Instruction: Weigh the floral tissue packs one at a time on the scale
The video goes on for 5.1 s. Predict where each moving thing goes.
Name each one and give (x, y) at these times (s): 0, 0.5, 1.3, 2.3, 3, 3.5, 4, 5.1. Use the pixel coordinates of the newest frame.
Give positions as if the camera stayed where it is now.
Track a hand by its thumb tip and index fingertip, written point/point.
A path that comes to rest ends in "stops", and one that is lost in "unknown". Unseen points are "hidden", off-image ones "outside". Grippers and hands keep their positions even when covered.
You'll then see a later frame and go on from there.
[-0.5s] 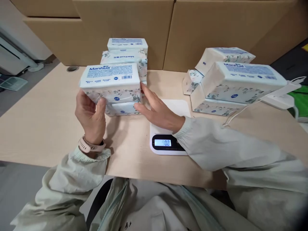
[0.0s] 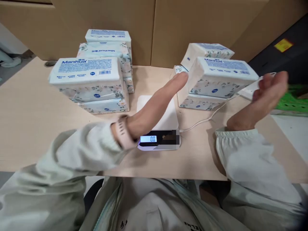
floral Manhua tissue pack: (221, 77) (189, 88) (163, 101) (163, 101) (163, 101) (163, 98) (154, 81) (157, 65)
left hand: (182, 76)/(191, 70) (152, 124)/(159, 91) (120, 121)/(131, 99) (120, 122)/(134, 100) (120, 122)/(133, 102) (152, 114)/(148, 88) (149, 80)/(141, 67) (188, 72)/(191, 80)
right hand: (268, 89)/(260, 68) (206, 119)/(210, 88) (219, 114)/(211, 94) (213, 116)/(198, 100) (210, 116)/(195, 102) (171, 110)/(174, 98) (166, 88)/(166, 79) (239, 85)/(233, 81)

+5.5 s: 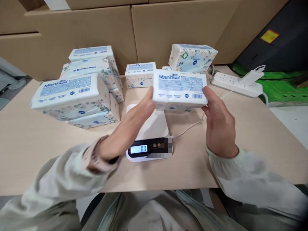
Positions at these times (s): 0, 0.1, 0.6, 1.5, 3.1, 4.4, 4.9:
floral Manhua tissue pack: (180, 90) (166, 93) (138, 84) stops
left hand: (150, 107)/(161, 87) (133, 118)/(144, 93) (107, 130)/(112, 108) (104, 132)/(118, 111) (111, 132)/(114, 114) (145, 98)/(145, 99) (179, 34)/(182, 36)
right hand: (209, 106)/(204, 88) (197, 118)/(193, 94) (189, 119)/(187, 100) (181, 122)/(180, 109) (178, 127)/(173, 114) (160, 87)/(163, 94) (231, 46)/(205, 47)

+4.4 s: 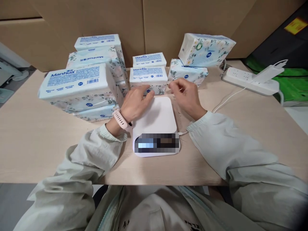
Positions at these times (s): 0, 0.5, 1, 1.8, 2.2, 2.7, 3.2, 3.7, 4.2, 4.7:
floral Manhua tissue pack: (206, 50) (208, 50) (187, 64) (157, 105) stops
left hand: (153, 93)/(153, 93) (196, 21)/(197, 24) (143, 83)/(153, 58) (111, 126)/(122, 103) (110, 123)/(123, 103) (107, 125)/(123, 106) (109, 128)/(123, 109) (111, 127)/(122, 108) (112, 126)/(121, 107) (114, 128)/(121, 107)
right hand: (170, 81)/(172, 89) (251, 37)/(220, 38) (212, 102)/(218, 63) (197, 122)/(195, 100) (197, 120)/(194, 100) (199, 122)/(192, 102) (195, 124)/(192, 103) (194, 123)/(191, 103) (195, 123)/(191, 103) (196, 123)/(192, 102)

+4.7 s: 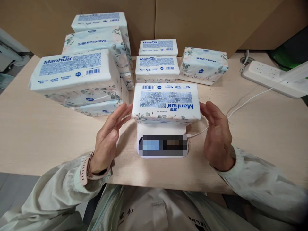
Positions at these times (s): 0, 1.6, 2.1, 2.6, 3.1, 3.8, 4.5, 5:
floral Manhua tissue pack: (204, 66) (209, 70) (238, 62) (166, 106) (166, 106) (169, 104) stops
left hand: (117, 129)/(126, 105) (202, 61)/(199, 59) unknown
right hand: (212, 128)/(211, 103) (214, 67)/(204, 65) (281, 78)/(278, 39) (195, 148)/(193, 95) (192, 133)/(200, 95) (206, 127)/(231, 97) (205, 127)/(217, 102) (205, 124)/(210, 106)

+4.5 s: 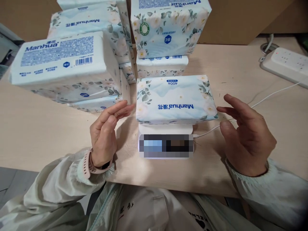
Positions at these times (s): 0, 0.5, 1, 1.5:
left hand: (116, 113)/(125, 102) (114, 113)/(124, 104) (113, 118)/(119, 104) (113, 123)/(119, 106)
right hand: (215, 127)/(235, 100) (215, 124)/(225, 105) (224, 118)/(224, 103) (228, 117)/(224, 100)

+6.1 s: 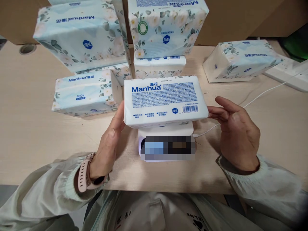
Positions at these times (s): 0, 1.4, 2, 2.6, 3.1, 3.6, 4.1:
floral Manhua tissue pack: (165, 101) (250, 88) (248, 86) stops
floral Manhua tissue pack: (87, 94) (87, 94) (87, 94) (75, 97) (171, 106) (172, 102) (172, 102)
left hand: (113, 130)/(129, 98) (243, 95)/(243, 91) (81, 88)/(70, 50) (20, 103)/(60, 94) (132, 125)/(145, 88) (114, 127)/(125, 97) (117, 125)/(126, 98)
right hand: (230, 114)/(220, 99) (279, 88)/(275, 75) (246, 105)/(248, 83) (68, 85)/(98, 75) (233, 117)/(211, 101) (238, 124)/(232, 97) (227, 125)/(223, 101)

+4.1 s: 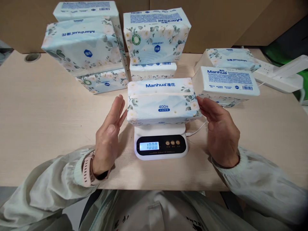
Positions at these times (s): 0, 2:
floral Manhua tissue pack: (163, 101) (264, 60)
left hand: (113, 123)/(121, 99) (223, 67)/(214, 50)
right hand: (212, 122)/(207, 100) (298, 76)/outside

